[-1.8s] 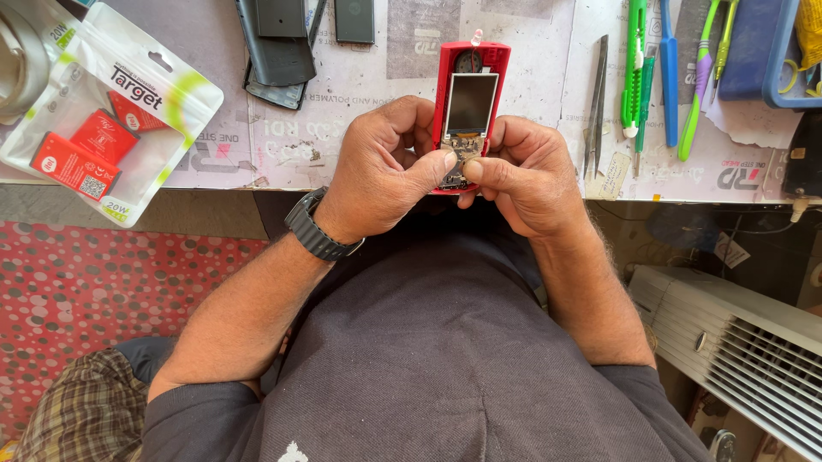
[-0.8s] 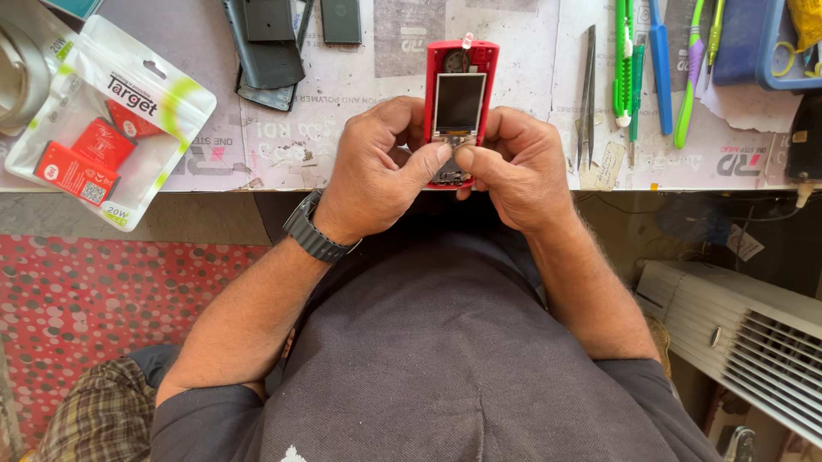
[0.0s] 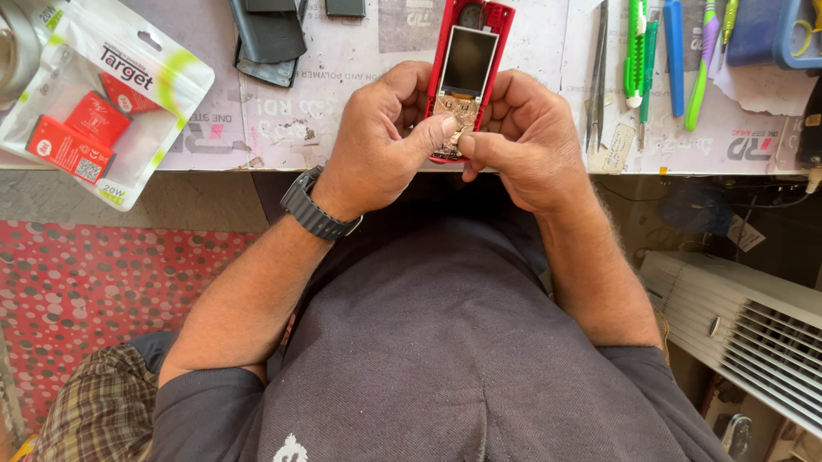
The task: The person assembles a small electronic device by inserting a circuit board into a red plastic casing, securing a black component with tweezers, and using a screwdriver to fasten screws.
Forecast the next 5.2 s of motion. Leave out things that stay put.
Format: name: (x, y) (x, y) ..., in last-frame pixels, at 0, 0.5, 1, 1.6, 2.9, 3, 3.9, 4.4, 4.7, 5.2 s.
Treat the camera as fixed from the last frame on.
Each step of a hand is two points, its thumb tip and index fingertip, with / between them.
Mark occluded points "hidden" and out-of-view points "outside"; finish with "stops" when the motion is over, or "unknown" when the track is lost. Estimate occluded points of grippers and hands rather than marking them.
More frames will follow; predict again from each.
red phone casing with circuit board and screen: (466, 80) (459, 82) (461, 84) (463, 82) (457, 67) (459, 69) (448, 66) (448, 76) (451, 89) (452, 89)
left hand: (455, 123)/(458, 84) (449, 103)/(462, 82) (453, 97)/(461, 86) (455, 99)/(471, 88) (438, 105)/(458, 49) (440, 106)/(459, 47) (418, 91)/(453, 52) (428, 91)/(455, 68) (431, 98)/(459, 73) (425, 102)/(464, 67)
right hand: (461, 137)/(459, 94) (483, 124)/(461, 92) (496, 124)/(464, 95) (488, 126)/(460, 91) (464, 93)/(490, 22) (461, 94)/(491, 25) (445, 113)/(478, 107) (463, 101)/(505, 70) (498, 40)/outside (498, 36)/(500, 14)

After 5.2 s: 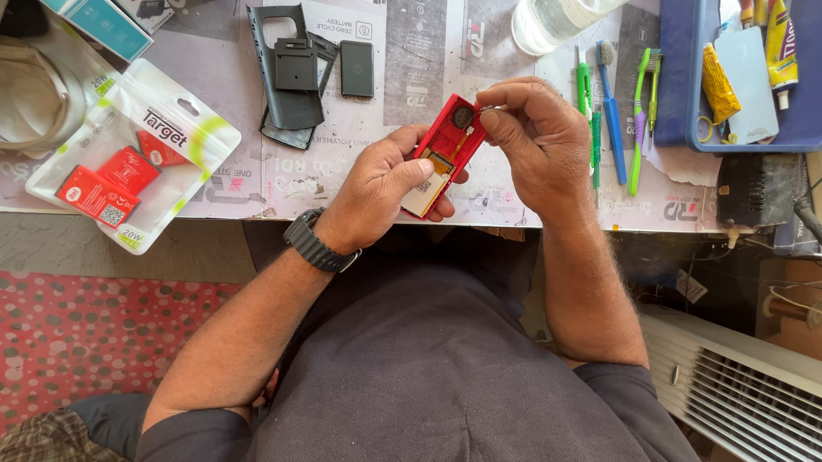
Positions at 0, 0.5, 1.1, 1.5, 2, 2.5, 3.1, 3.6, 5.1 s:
right hand: (480, 116)/(481, 101) (479, 150)/(484, 134) (475, 136)/(484, 125) (459, 131)/(455, 117) (467, 124)/(480, 97) (454, 127)/(466, 98) (478, 143)/(484, 122) (480, 134)/(482, 120) (479, 129)/(475, 115)

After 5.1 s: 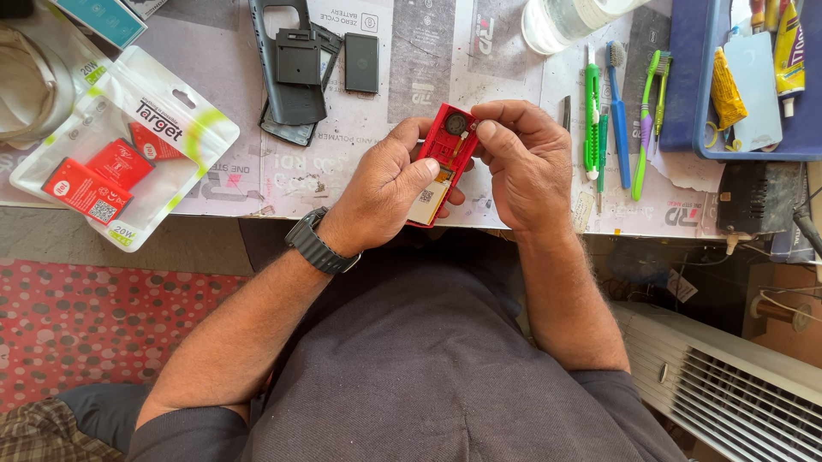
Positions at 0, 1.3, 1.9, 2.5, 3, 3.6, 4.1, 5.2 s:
red phone casing with circuit board and screen: (441, 164) (469, 105) (466, 105) (468, 99) stops
metal tweezers: (566, 115) (619, 94) (614, 88) (603, 75) (593, 69) (574, 73) (563, 101) (568, 94)
left hand: (431, 162)/(450, 129) (480, 84)/(492, 58) (486, 67)/(495, 54) (485, 61)/(495, 50) (490, 56)/(497, 46) (489, 57)/(493, 44) (485, 59)/(492, 46) (483, 60)/(490, 46)
right hand: (485, 126)/(481, 110) (623, 98)/(614, 84) (625, 98)/(631, 79) (606, 90)/(617, 71) (600, 82)/(606, 65) (565, 82)/(597, 77) (541, 99)/(573, 94) (548, 85)/(572, 86)

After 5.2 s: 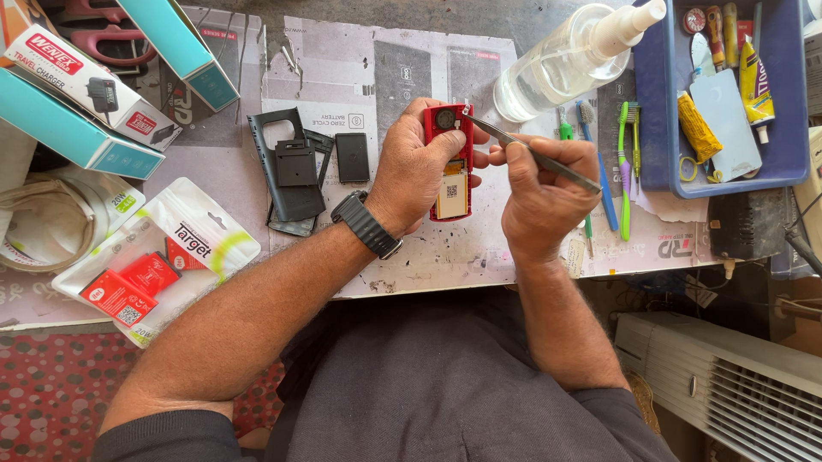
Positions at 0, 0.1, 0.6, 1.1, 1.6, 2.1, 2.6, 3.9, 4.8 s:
metal tweezers: (534, 155) (539, 150) (541, 138) (550, 137) (550, 140) (555, 167) (527, 184) (534, 182) (514, 186)
left hand: (456, 131)/(462, 116) (455, 134)/(464, 117) (453, 141)/(468, 116) (452, 148)/(471, 121) (459, 136)/(470, 127) (461, 132)/(468, 125) (461, 130)/(467, 125) (460, 131)/(464, 126) (441, 118)/(464, 119)
right hand: (517, 145)/(539, 144) (523, 140)/(543, 142) (530, 132)/(543, 128) (536, 131)/(549, 127) (535, 134)/(548, 130) (538, 158)/(564, 152) (504, 174)/(532, 177) (512, 170)/(541, 171) (495, 172)/(522, 179)

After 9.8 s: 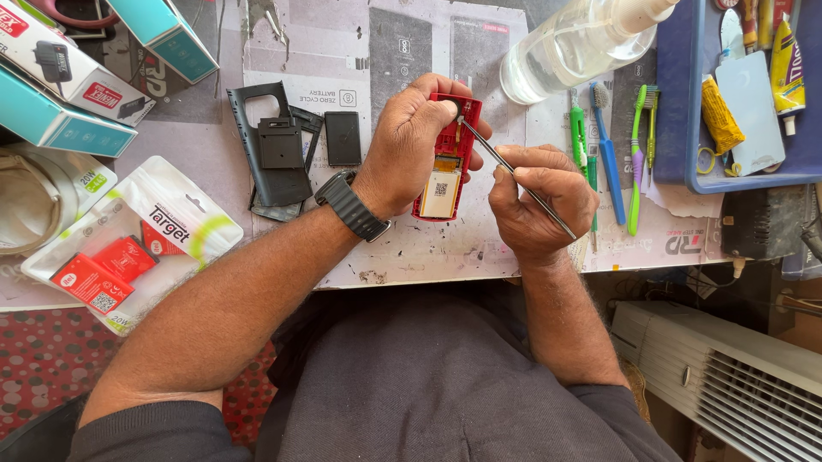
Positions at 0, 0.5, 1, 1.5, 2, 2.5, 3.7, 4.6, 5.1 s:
metal tweezers: (519, 180) (519, 180) (517, 181) (530, 181) (540, 188) (529, 191) (540, 182) (539, 181) (526, 175)
left hand: (441, 105)/(469, 99) (442, 106)/(470, 98) (442, 107)/(469, 99) (453, 121)/(467, 98) (454, 126)/(467, 101) (453, 128)/(468, 103) (452, 120)/(477, 102) (446, 116)/(472, 97) (445, 117)/(475, 100)
right hand: (500, 163)/(527, 173) (501, 163)/(527, 173) (500, 161)/(525, 173) (511, 165)/(543, 174) (520, 168)/(554, 179) (506, 172)/(539, 183) (525, 164)/(556, 172) (521, 165)/(555, 172) (505, 156)/(536, 161)

